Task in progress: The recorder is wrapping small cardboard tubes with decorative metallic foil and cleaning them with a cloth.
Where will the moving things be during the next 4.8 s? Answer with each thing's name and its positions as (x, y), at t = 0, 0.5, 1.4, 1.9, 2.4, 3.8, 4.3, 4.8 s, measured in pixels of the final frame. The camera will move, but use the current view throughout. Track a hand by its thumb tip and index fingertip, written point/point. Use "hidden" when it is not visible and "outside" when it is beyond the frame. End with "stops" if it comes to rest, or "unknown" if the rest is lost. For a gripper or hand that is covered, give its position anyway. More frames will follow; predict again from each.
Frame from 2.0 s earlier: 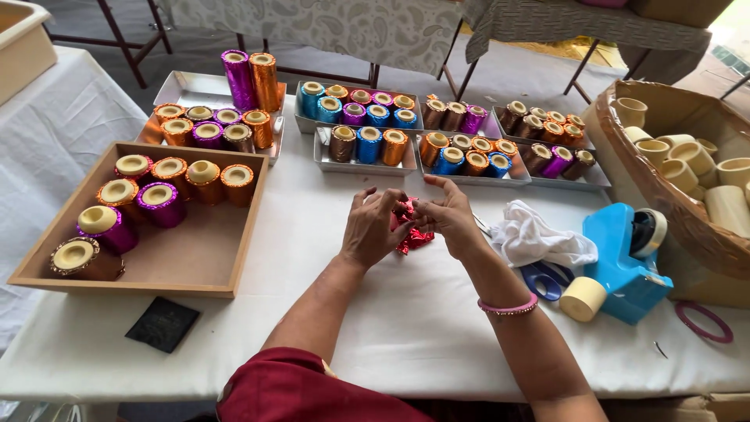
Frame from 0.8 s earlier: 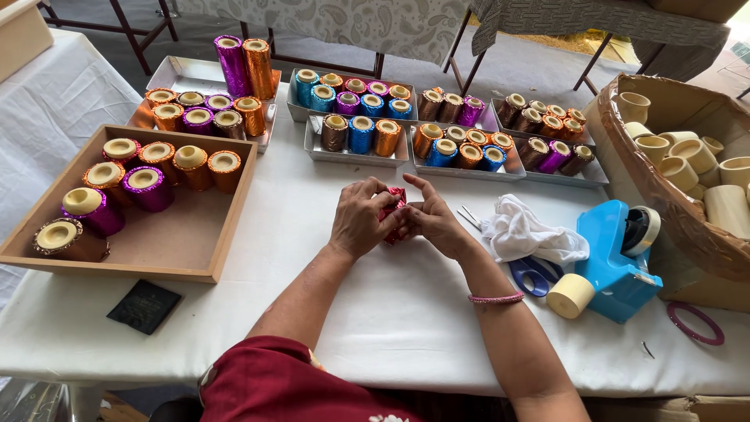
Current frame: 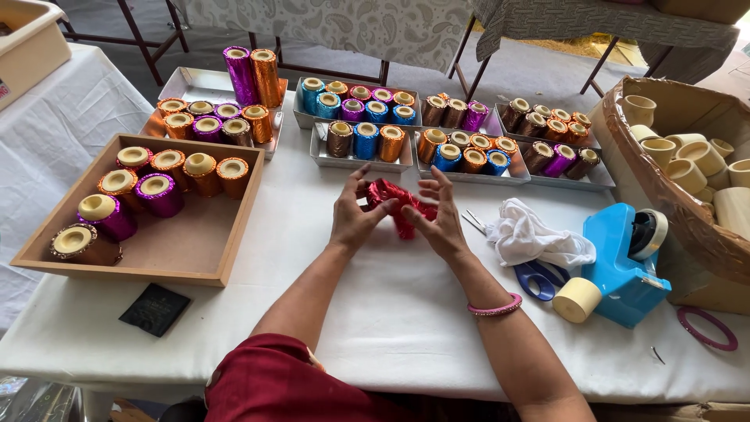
red foil-wrapped tube: (396, 203) (393, 197) (396, 213) (402, 205) (381, 180) (385, 196) (390, 200) (389, 202)
left hand: (397, 204)/(368, 164) (377, 213)/(377, 174) (378, 205)/(392, 189) (378, 203)/(389, 183) (392, 209)/(371, 174) (393, 221)/(372, 170) (400, 221)/(377, 173) (398, 222)/(378, 175)
right hand: (407, 205)/(435, 165) (400, 211)/(435, 184) (379, 241)/(388, 204) (391, 221)/(397, 202) (400, 214)/(403, 205) (390, 225)/(389, 214) (395, 219)/(389, 208) (393, 221)/(394, 209)

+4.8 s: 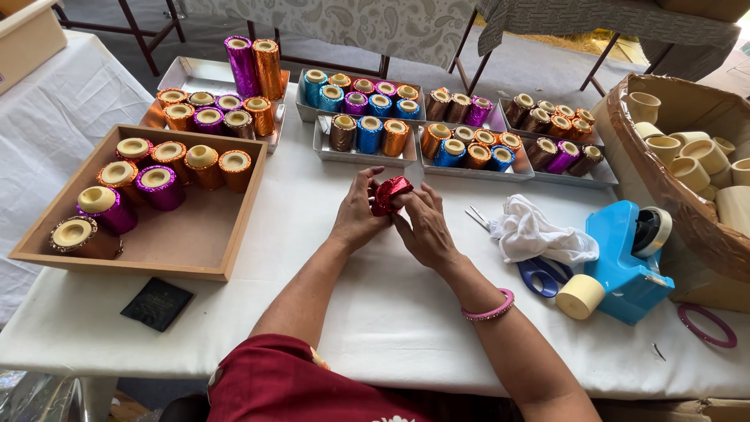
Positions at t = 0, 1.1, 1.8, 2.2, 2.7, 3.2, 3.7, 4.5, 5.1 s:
left hand: (398, 216)/(379, 169) (401, 218)/(380, 172) (392, 217)/(377, 170) (401, 219)/(379, 168) (404, 223)/(380, 172) (404, 224)/(382, 171) (401, 221)/(383, 172) (400, 221)/(389, 201) (398, 222)/(385, 204)
right hand: (394, 216)/(396, 204) (397, 228)/(392, 199) (414, 215)/(406, 197) (409, 224)/(396, 204) (408, 223)/(398, 206) stops

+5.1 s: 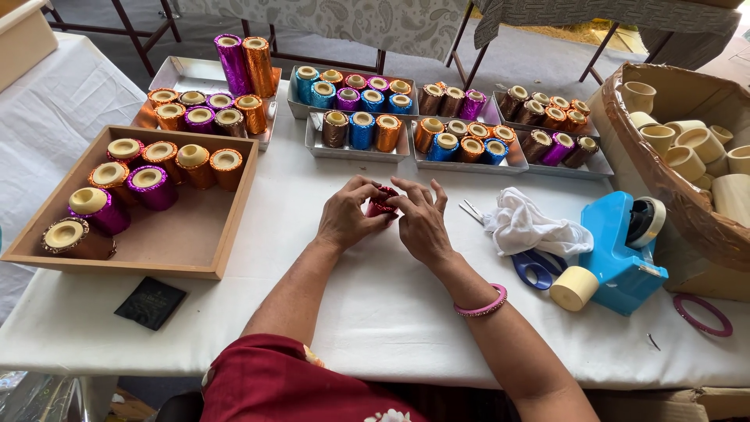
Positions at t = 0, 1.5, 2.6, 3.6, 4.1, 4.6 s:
left hand: (394, 218)/(380, 200) (399, 215)/(394, 175) (403, 211)/(394, 200) stops
right hand: (407, 214)/(389, 205) (408, 210)/(394, 199) (717, 207)/(720, 208) (725, 215)/(714, 198) unknown

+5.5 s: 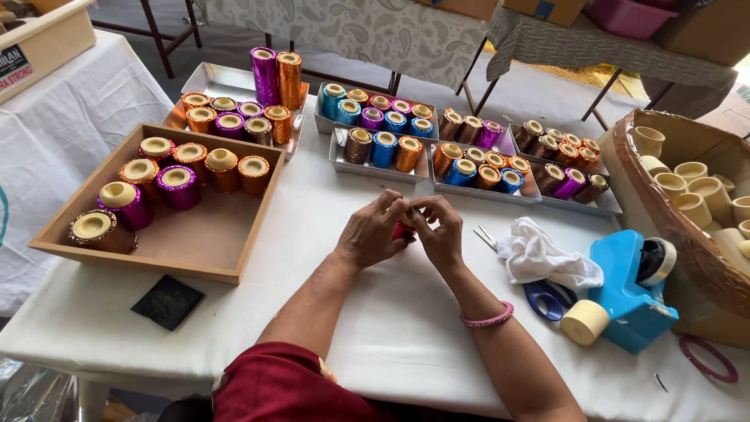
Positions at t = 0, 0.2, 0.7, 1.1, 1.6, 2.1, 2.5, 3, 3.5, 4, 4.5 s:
red foil-wrapped tube: (402, 229) (401, 228) (399, 224) (401, 224) (399, 222) (287, 140) (218, 196) (219, 189) (224, 185) (222, 185) (206, 193)
small cream insert tube: (405, 219) (409, 220) (408, 218) (410, 218) (407, 215) (291, 133) (221, 189) (222, 181) (224, 176) (222, 176) (204, 182)
left hand: (406, 239)/(404, 206) (412, 235)/(403, 211) (410, 231)/(403, 218) (410, 234)/(405, 212) (409, 234)/(401, 193) (303, 146)/(275, 118) (225, 202)/(203, 174) (255, 215)/(219, 206) (226, 203)/(219, 199) (232, 211)/(224, 205) (347, 166)/(327, 169)
right hand: (415, 211)/(414, 207) (415, 213)/(413, 208) (413, 215)/(408, 212) (416, 209)/(408, 202) (413, 214)/(410, 191) (420, 201)/(421, 188) (411, 212)/(415, 194) (412, 213)/(415, 197) (412, 214)/(410, 204) (410, 215)/(409, 206) (404, 213)/(402, 207)

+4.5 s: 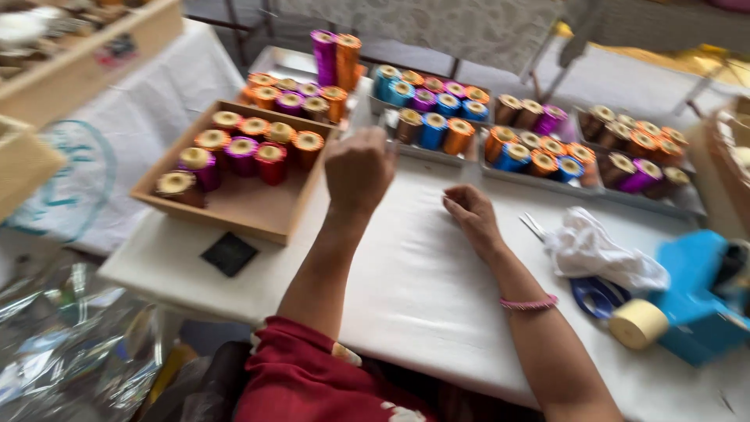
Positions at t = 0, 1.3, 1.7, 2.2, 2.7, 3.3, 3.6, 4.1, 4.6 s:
long cream tube with decorated rim: hidden hidden hidden outside (432, 188) (426, 195) (430, 190) (436, 194) (447, 199)
white cloth: (598, 252) (598, 252) (598, 252) (598, 252) (598, 252) (511, 208) (474, 206) (476, 216) (509, 216)
left hand: (393, 147)/(373, 148) (426, 196)/(407, 204) (427, 196)/(407, 204) (436, 201)/(418, 201) (436, 196)/(424, 177) (418, 166)/(420, 174) (413, 163)/(417, 170) (418, 167)/(420, 171) (429, 176)/(427, 175)
right hand: (448, 200)/(446, 194) outside outside outside (482, 217)/(515, 174) (532, 201)/(524, 179) (471, 201)/(477, 189) (469, 206)/(481, 195) (472, 221)/(495, 172)

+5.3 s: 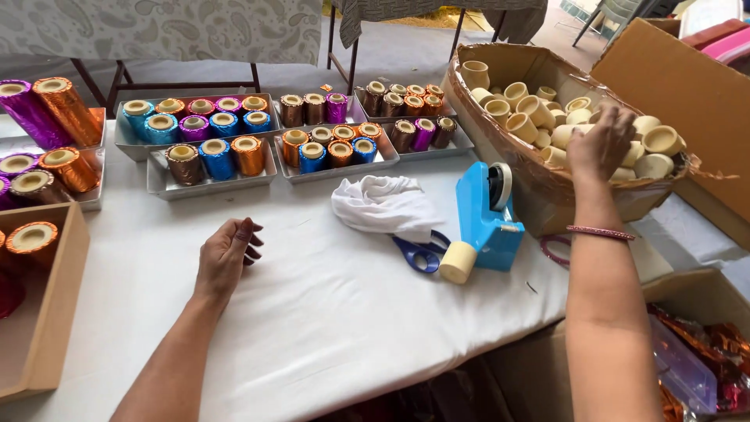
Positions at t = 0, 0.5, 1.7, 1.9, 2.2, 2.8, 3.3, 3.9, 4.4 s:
long cream tube with decorated rim: (577, 137) hidden (524, 156) stops
white cloth: (384, 206) (384, 206) (322, 201) (240, 235) (238, 245) (245, 242) (244, 240) (276, 219) (299, 192)
short cream tube: hidden hidden (242, 246) hidden hidden hidden hidden (269, 227) (280, 200)
left hand: (249, 222)/(260, 234) (271, 236)/(260, 245) (234, 226)/(226, 225) (221, 217)/(217, 213) (261, 261)/(259, 240) (230, 267)/(224, 249) (237, 253)/(228, 233) (246, 190)/(240, 181) (281, 211)/(269, 190)
right hand: (575, 129)/(603, 106) (516, 116)/(520, 107) (325, 200)/(319, 188) (253, 244)/(246, 223) (250, 255)/(241, 231) (234, 269)/(238, 231) (251, 254)/(234, 236) (269, 215)/(274, 195) (299, 190)/(303, 179)

